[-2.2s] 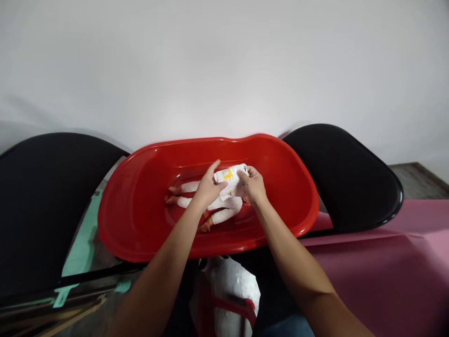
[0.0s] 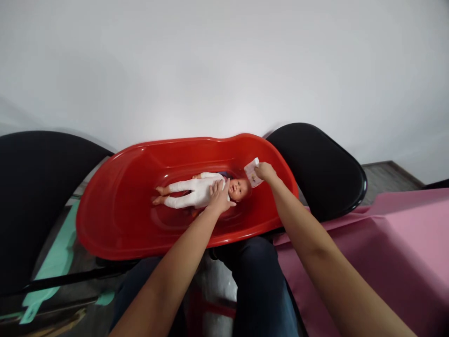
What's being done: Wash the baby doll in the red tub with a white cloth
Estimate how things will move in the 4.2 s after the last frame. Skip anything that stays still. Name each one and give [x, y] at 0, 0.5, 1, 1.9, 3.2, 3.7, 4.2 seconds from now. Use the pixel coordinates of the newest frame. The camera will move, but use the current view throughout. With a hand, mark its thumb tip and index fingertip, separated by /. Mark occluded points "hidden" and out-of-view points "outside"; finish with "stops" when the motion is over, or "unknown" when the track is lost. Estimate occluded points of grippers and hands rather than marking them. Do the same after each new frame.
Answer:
white cloth with yellow print: [253, 172] hidden hidden [249, 177] [241, 176] [245, 177] [246, 186]

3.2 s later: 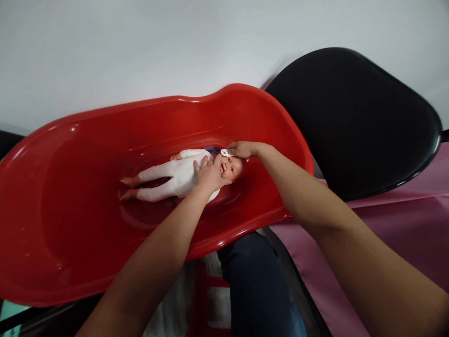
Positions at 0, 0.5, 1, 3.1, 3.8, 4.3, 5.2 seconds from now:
white cloth with yellow print: [229, 153] [237, 154] [241, 161] [250, 164] [232, 151] [241, 162] hidden
right hand: [266, 182]/[249, 151] [265, 181]/[248, 154] [236, 145]/[238, 147] [268, 178]/[256, 162] [227, 152]/[229, 153] [237, 163]/[237, 159] unknown

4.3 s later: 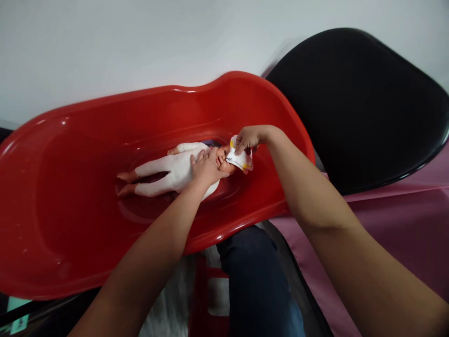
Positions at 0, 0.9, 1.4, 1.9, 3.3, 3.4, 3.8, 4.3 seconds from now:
white cloth with yellow print: [240, 155] hidden hidden hidden hidden [239, 145] [225, 143] [219, 146]
left hand: [229, 172]/[218, 148] [227, 171]/[216, 148] [228, 171]/[216, 148] [227, 169]/[214, 148] [227, 173]/[217, 148] [227, 173]/[217, 148] [227, 173]/[218, 146] [227, 173]/[213, 139]

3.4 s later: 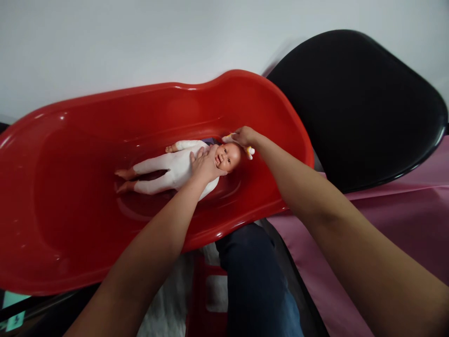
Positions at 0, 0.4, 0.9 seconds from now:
white cloth with yellow print: [239, 144] [225, 142] [219, 144]
left hand: [227, 172]/[217, 146] [227, 172]/[218, 145] [227, 171]/[213, 137]
right hand: [228, 139]/[230, 143] [224, 141]/[223, 144] [218, 140]/[218, 147]

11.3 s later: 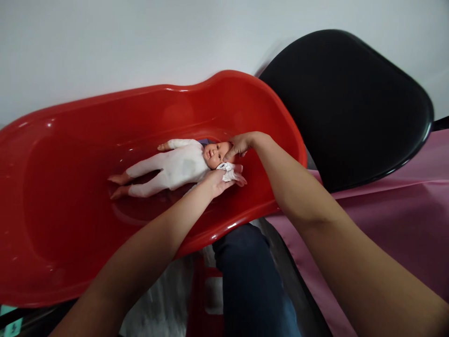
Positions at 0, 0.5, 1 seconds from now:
white cloth with yellow print: [230, 172] [199, 153] [201, 157]
left hand: [231, 170]/[243, 167] [192, 146]/[190, 139] [205, 158]/[202, 144]
right hand: [241, 168]/[236, 158] [253, 168]/[242, 156] [251, 170]/[241, 154]

